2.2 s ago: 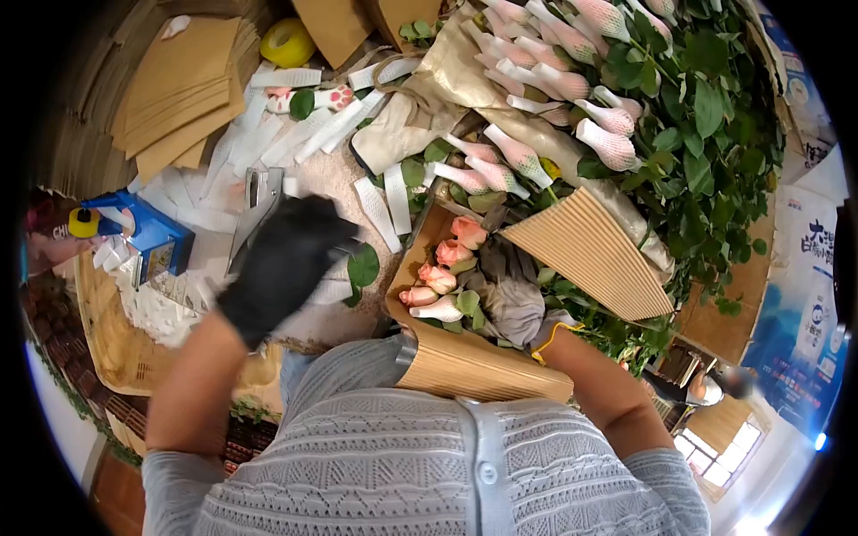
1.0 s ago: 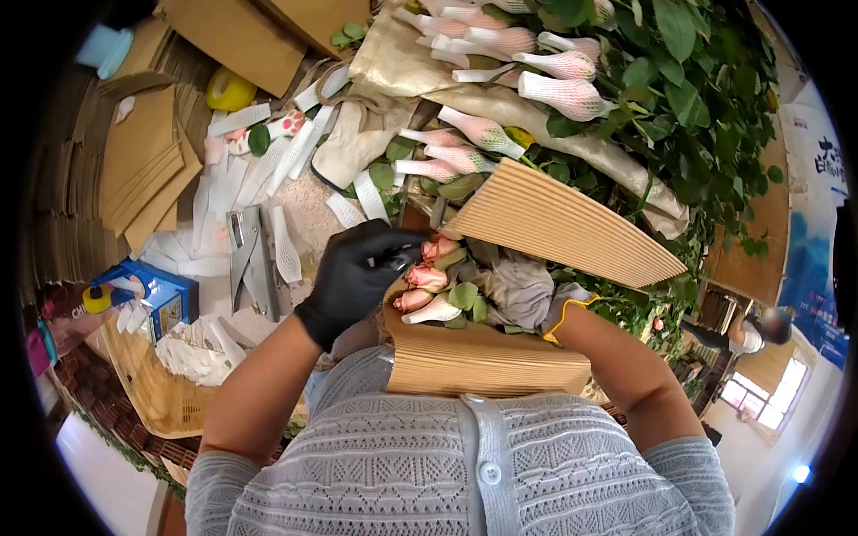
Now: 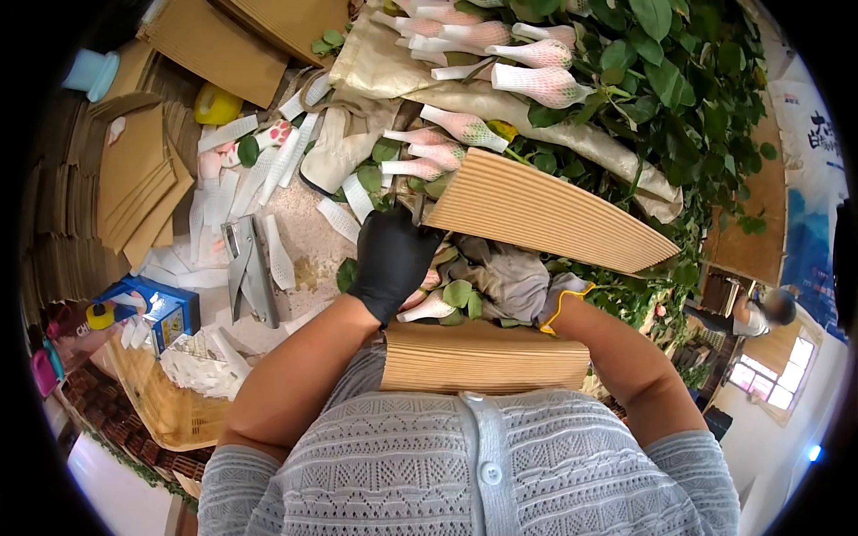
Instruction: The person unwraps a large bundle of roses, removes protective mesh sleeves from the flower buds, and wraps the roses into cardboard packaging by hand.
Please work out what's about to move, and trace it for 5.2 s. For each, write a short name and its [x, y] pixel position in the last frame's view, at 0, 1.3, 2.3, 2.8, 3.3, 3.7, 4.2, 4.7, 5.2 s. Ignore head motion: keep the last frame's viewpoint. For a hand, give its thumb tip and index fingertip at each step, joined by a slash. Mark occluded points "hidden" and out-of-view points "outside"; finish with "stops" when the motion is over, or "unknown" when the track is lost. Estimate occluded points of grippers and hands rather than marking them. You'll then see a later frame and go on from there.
pink rose with leafy stem: [433, 306] [431, 309] [431, 308] [430, 304] [435, 298] [434, 301] [470, 284] [436, 229] [438, 222]
left hand: [442, 231]/[417, 235] [366, 271]/[366, 247] [329, 286]/[337, 261] [406, 313]/[435, 272] [412, 314]/[427, 277] [426, 257]/[445, 219] [437, 257]/[455, 223] [435, 279]/[443, 240] [442, 272]/[453, 234]
right hand: [468, 302]/[448, 263] [435, 286]/[427, 264] [457, 283]/[453, 244] [459, 281]/[446, 259] [483, 284]/[454, 271] [481, 292]/[461, 267] [532, 278]/[523, 249] [472, 232]/[482, 204] [524, 342]/[508, 287]

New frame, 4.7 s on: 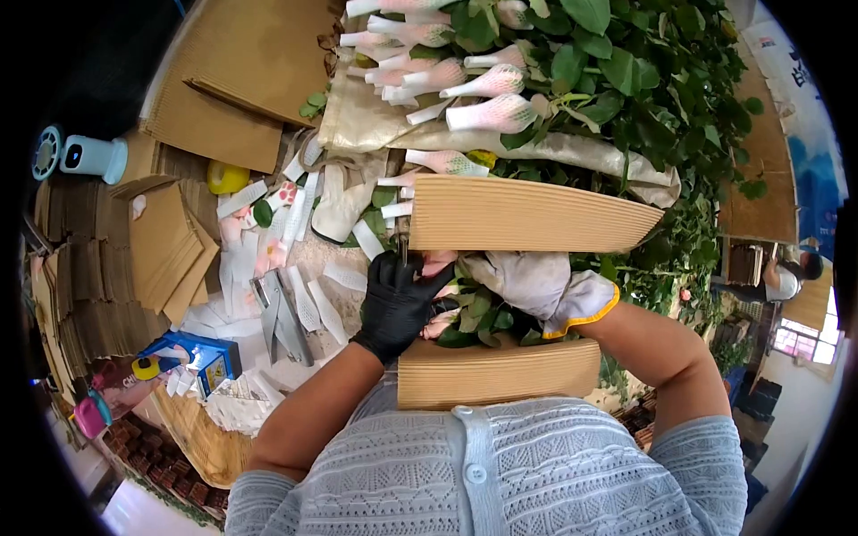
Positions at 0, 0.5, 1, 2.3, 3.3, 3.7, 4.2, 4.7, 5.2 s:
right hand: [469, 257]/[474, 230] [525, 352]/[501, 304] [495, 297]/[488, 288] [473, 317]/[471, 311] [466, 287]/[439, 284] [432, 310]/[419, 286] [442, 293]/[433, 288] [471, 331]/[462, 317] [193, 129]/[247, 88]

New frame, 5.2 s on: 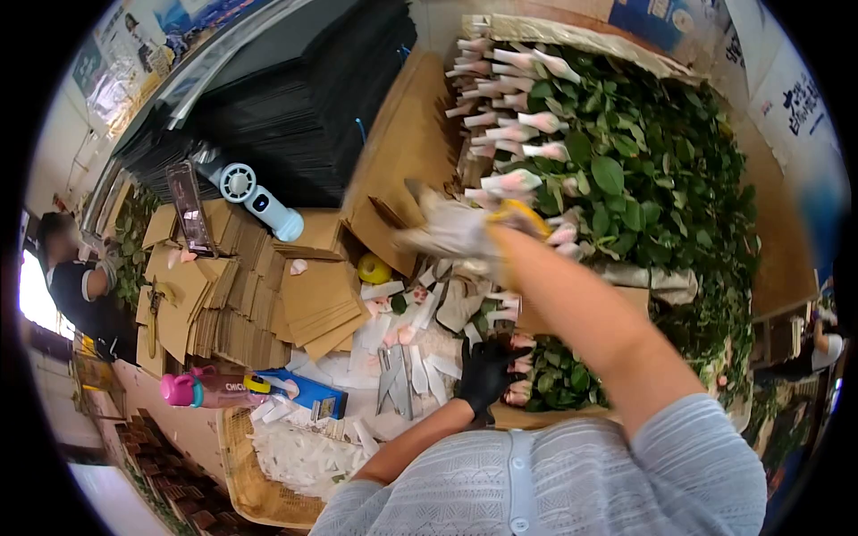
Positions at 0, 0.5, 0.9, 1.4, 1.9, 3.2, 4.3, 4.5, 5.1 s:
large corrugated cardboard sheet: [386, 230] [711, 179] [571, 278] [571, 260] [563, 297] [552, 302] [568, 293] [566, 329] [566, 329]
small cardboard piece: [318, 289] [318, 289] [318, 289] [318, 289] [311, 293] [545, 371] [644, 390] stops
rose with mesh sleeve: hidden hidden hidden hidden hidden hidden hidden [511, 181] [561, 270]
left hand: [519, 376]/[525, 351] [465, 371]/[474, 358] [515, 381]/[498, 396] [524, 403]/[537, 349] [517, 415]/[527, 362] [501, 380]/[492, 389] [520, 395]/[529, 372] [524, 392]/[531, 388] [530, 393]/[537, 388]
right hand: [408, 237]/[427, 221] [705, 300]/[688, 252] [546, 401]/[534, 376] [570, 341]/[556, 299] [319, 331]/[319, 321] [549, 378]/[555, 378] [590, 324]/[584, 319] [629, 184]/[624, 164] [640, 315]/[643, 296]

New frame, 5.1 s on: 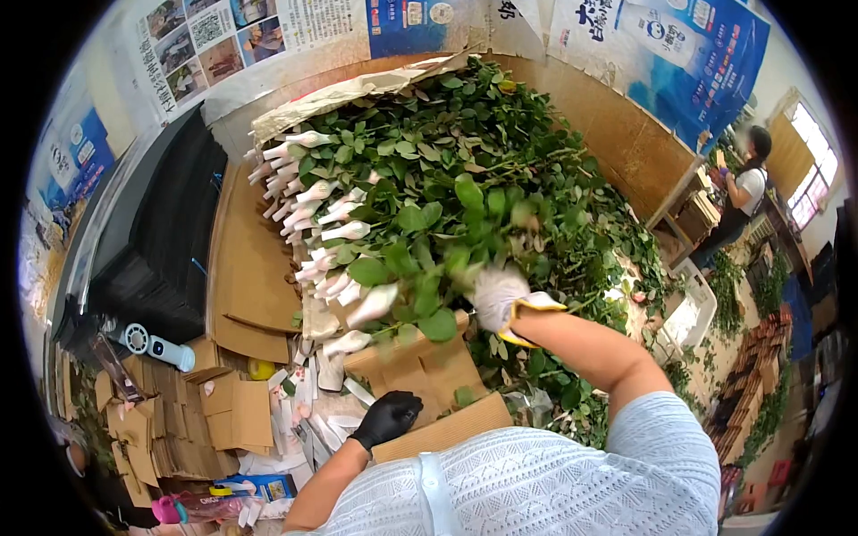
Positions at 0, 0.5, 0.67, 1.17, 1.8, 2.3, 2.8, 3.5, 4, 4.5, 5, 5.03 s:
rose with mesh sleeve: [373, 304] [357, 341] stops
rose with mesh sleeve: hidden [353, 231] [356, 246] [397, 420] [400, 419] [399, 417] [400, 418] hidden hidden hidden hidden hidden
rose with mesh sleeve: hidden hidden hidden hidden [344, 228] [346, 219] [319, 243] [400, 405] [400, 408] stops
rose with mesh sleeve: hidden hidden hidden hidden hidden hidden hidden [350, 236] [424, 203] [356, 305] [354, 327] [354, 327]
left hand: [416, 413]/[420, 406] [411, 415]/[419, 406] [413, 412]/[419, 405] [405, 423]/[415, 408] [407, 430]/[410, 400] [406, 425]/[404, 405] [402, 427]/[398, 408] [407, 419]/[406, 399] [405, 428]/[412, 407] stops
right hand: [480, 300]/[474, 283] [495, 282]/[480, 276] [514, 231]/[506, 220] [503, 312]/[490, 295] [478, 225]/[480, 216] [476, 216]/[469, 209] [537, 218]/[519, 199] [478, 227]/[470, 212] [502, 174]/[484, 170] [517, 228]/[500, 216] [484, 295]/[480, 286] [484, 280]/[480, 272]

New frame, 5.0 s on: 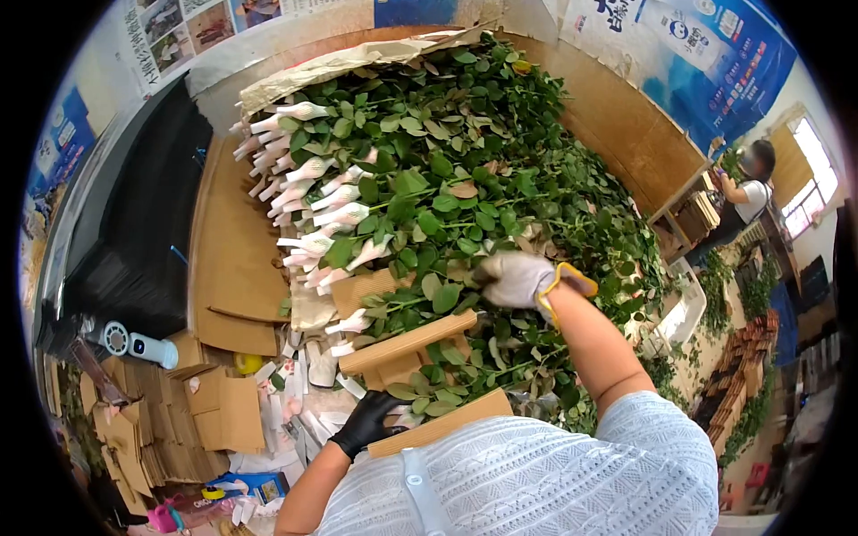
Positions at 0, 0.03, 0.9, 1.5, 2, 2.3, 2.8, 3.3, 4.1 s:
rose with mesh sleeve: [345, 214] [345, 214] [366, 172] [335, 179] [335, 179] [335, 179] [335, 179] hidden hidden
rose with mesh sleeve: hidden hidden [390, 275] [389, 267] [412, 285] [768, 111] [642, 16] hidden [826, 246]
rose with mesh sleeve: hidden hidden hidden hidden hidden [345, 226] [354, 209] [329, 188] [371, 175]
left hand: [408, 431]/[410, 403] [407, 431]/[409, 403] [408, 428]/[407, 401] [408, 425]/[403, 400] [404, 430]/[404, 401] [405, 428]/[403, 401] [436, 275]/[443, 249] [414, 231]/[413, 216] [382, 237]/[379, 232]
right hand: [492, 291]/[486, 280] [493, 275]/[488, 266] [585, 200]/[562, 178] [486, 225]/[465, 204] [556, 228]/[534, 210] [656, 149]/[650, 138] [602, 69]/[593, 49] [718, 82]/[716, 78] [803, 224]/[798, 211]

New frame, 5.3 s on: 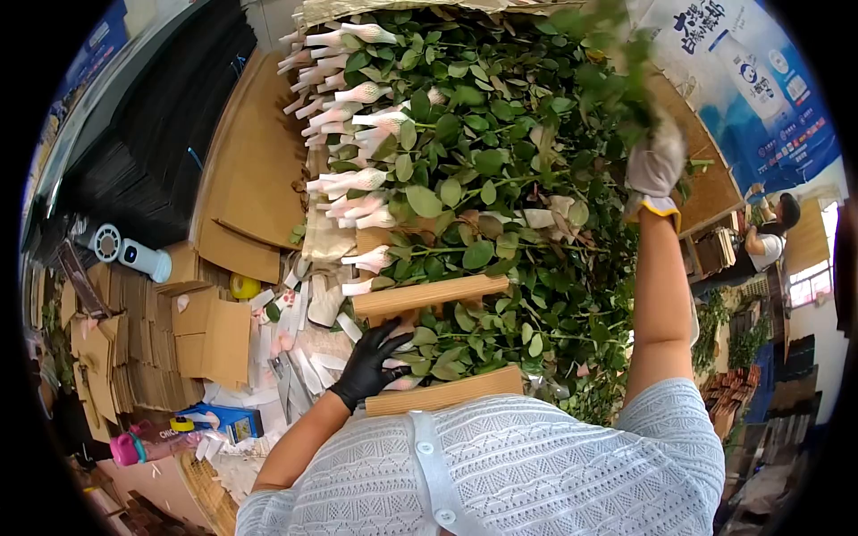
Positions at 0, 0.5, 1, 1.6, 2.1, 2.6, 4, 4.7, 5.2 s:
rose with mesh sleeve: [603, 33] [388, 158] [397, 263] [405, 330] [402, 325] hidden [391, 326] stops
rose with mesh sleeve: hidden hidden hidden hidden hidden [401, 321] [446, 326] [426, 198] [412, 206]
left hand: [405, 370]/[411, 333] [400, 365]/[406, 334] [403, 370]/[406, 334] [403, 372]/[410, 338] [404, 372]/[407, 337] [402, 368]/[406, 338] [398, 367]/[397, 341] [397, 377]/[402, 357] [397, 373]/[406, 351]
right hand: [640, 112]/[636, 95] [649, 165]/[645, 174] [542, 297]/[530, 289] [450, 175]/[450, 177] [705, 19]/[698, 0] [424, 344]/[411, 317] [462, 343]/[457, 317] [472, 329]/[455, 319] [436, 353]/[426, 339]

